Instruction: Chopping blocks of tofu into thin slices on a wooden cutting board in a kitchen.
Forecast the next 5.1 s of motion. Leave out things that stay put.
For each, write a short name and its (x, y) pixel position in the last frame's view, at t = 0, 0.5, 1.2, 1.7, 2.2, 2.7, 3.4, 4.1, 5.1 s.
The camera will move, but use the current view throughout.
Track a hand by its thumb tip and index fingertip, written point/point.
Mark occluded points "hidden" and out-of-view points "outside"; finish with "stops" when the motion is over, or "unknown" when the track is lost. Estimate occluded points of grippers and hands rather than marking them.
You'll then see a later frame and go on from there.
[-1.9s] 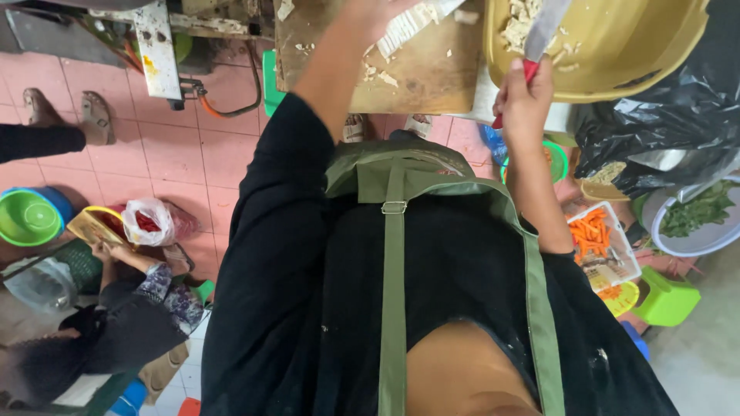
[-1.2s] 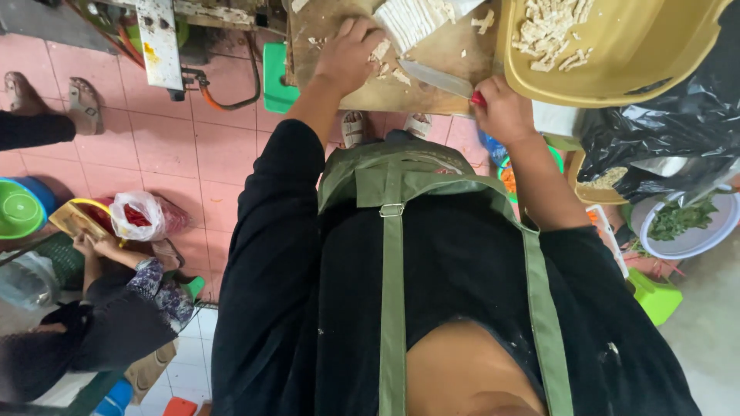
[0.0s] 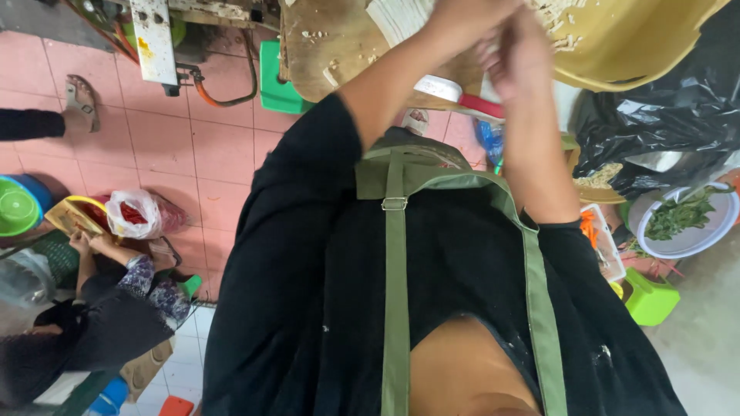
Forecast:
red-handled kitchen knife: (456, 96) (456, 96) (456, 96) (454, 92) (467, 89) (410, 88) (394, 77) (389, 78) (390, 86)
block of sliced white tofu: (395, 17) (395, 17) (395, 17) (401, 23) (396, 32) (322, 23) (338, 62) (345, 65) (347, 57)
right hand: (523, 1)/(500, 7) (411, 54)/(401, 38) (469, 9)/(456, 14) (470, 90)/(468, 75) (478, 97)/(471, 80) (420, 105)/(419, 91) (399, 95)/(393, 74) (392, 98)/(391, 78) (390, 113)/(397, 98)

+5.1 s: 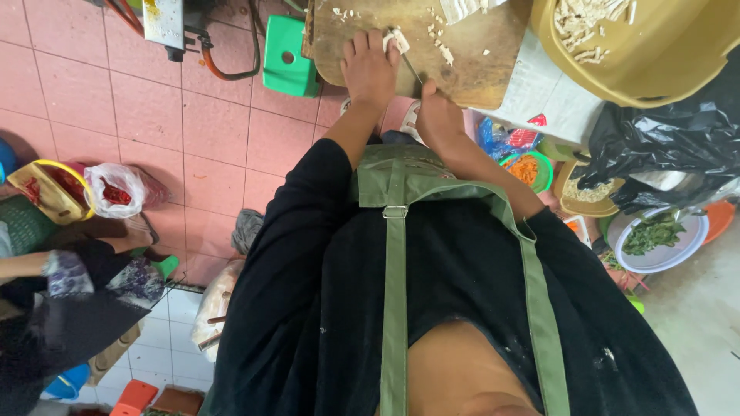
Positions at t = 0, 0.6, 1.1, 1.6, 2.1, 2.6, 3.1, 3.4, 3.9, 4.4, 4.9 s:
block of sliced white tofu: (393, 43) (401, 37) (403, 37) (405, 36) (404, 35) (405, 34) (399, 41) (403, 40) (407, 37) stops
left hand: (393, 44)/(378, 37) (392, 46)/(377, 37) (390, 50)/(377, 41) stops

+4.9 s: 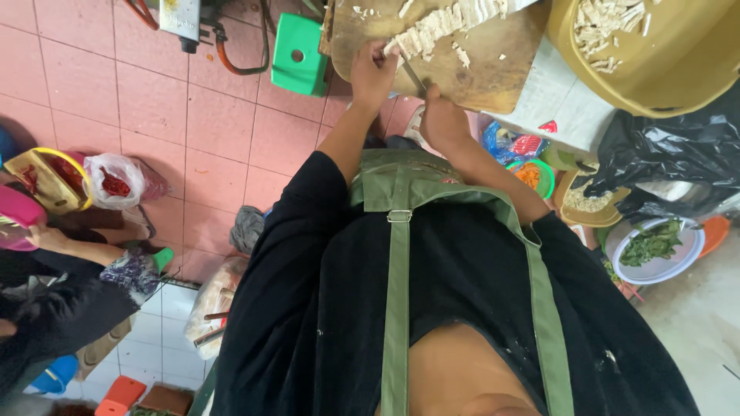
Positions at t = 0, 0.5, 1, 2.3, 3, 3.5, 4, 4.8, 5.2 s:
red-handled kitchen knife: (422, 88) (420, 92) (418, 89) (516, 83) stops
block of sliced white tofu: (417, 37) (418, 36) (418, 35) (435, 31) (424, 44) (424, 44) (406, 42) outside hidden
left hand: (395, 52)/(383, 45) (393, 55)/(387, 47) (394, 55)/(385, 49) (416, 60)/(423, 17) (585, 62)/(569, 21) (390, 54)/(375, 36) (383, 39)/(383, 35) outside outside/(459, 1)
right hand: (426, 110)/(433, 91) (425, 113)/(434, 102) (419, 115)/(431, 101) (504, 99)/(515, 74) (614, 35)/(598, 13) (512, 45)/(512, 19) (414, 43)/(420, 12) outside (598, 39)/(619, 15)

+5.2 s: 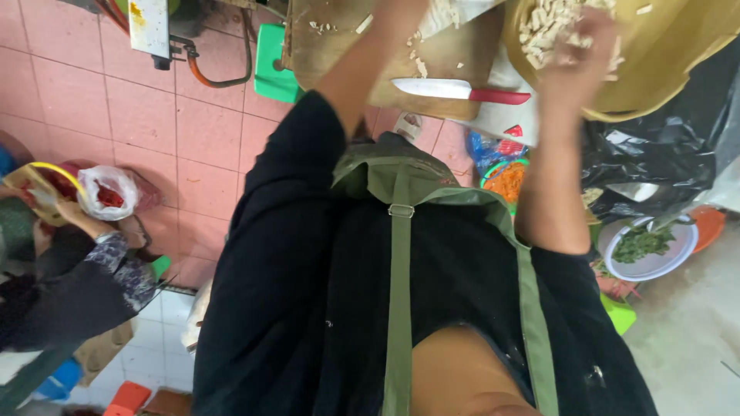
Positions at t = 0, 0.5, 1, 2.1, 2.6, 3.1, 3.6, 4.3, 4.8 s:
red-handled kitchen knife: (464, 91) (464, 91) (464, 91) (464, 91) (464, 91) (464, 91) (471, 85) (409, 80) (399, 82)
smaller piece of sliced white tofu: (441, 14) (441, 14) (441, 14) (422, 28) (378, 37) (374, 35) (393, 44) (381, 41) (376, 40)
left hand: outside/(430, 4) (400, 51)/(407, 26) (439, 48)/(440, 37) (407, 25)/(422, 10) (367, 59)/(366, 16) (366, 59)/(363, 24) (387, 55)/(396, 20) (382, 62)/(371, 31) (377, 43)/(360, 32)
right hand: (557, 40)/(575, 16) (423, 49)/(420, 32) (450, 25)/(443, 24) (447, 37)/(453, 29) (406, 51)/(413, 33) (447, 48)/(450, 28) (485, 93)/(482, 79) (427, 97)/(429, 74) (417, 94)/(426, 90)

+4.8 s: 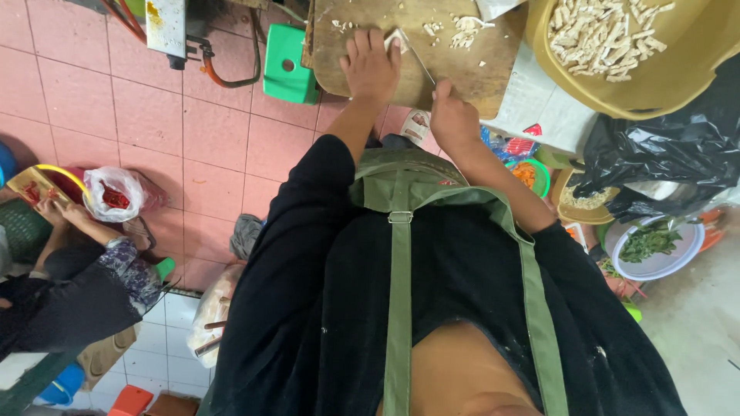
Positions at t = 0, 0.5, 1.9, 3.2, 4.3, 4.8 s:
red-handled kitchen knife: (432, 80) (425, 83) (427, 84) (420, 92) stops
left hand: (396, 44)/(379, 34) (397, 46)/(384, 36) (391, 53)/(381, 39) (388, 59)/(377, 46) stops
right hand: (435, 95)/(444, 91) (426, 107)/(436, 94) (418, 112)/(437, 96) (415, 117)/(431, 99) stops

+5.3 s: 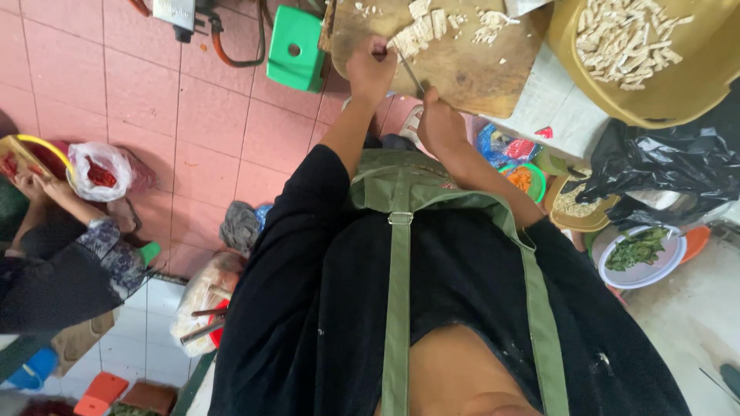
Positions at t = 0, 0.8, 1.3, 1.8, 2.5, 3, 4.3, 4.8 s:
red-handled kitchen knife: (421, 91) (432, 91) (427, 91) (488, 44) (479, 42) (502, 29) stops
left hand: (393, 47)/(387, 45) (393, 53)/(386, 47) (391, 52)/(385, 48) (390, 55)/(378, 35) (383, 44)/(379, 36) (400, 34)/(405, 26) (388, 57)/(384, 43) (440, 52)/(444, 39)
right hand: (419, 112)/(432, 99) (439, 108)/(444, 100) (431, 103)/(437, 83) (473, 48)/(479, 25) (458, 45)/(458, 11) (405, 31)/(403, 22) (418, 63)/(412, 41) (479, 56)/(484, 44)

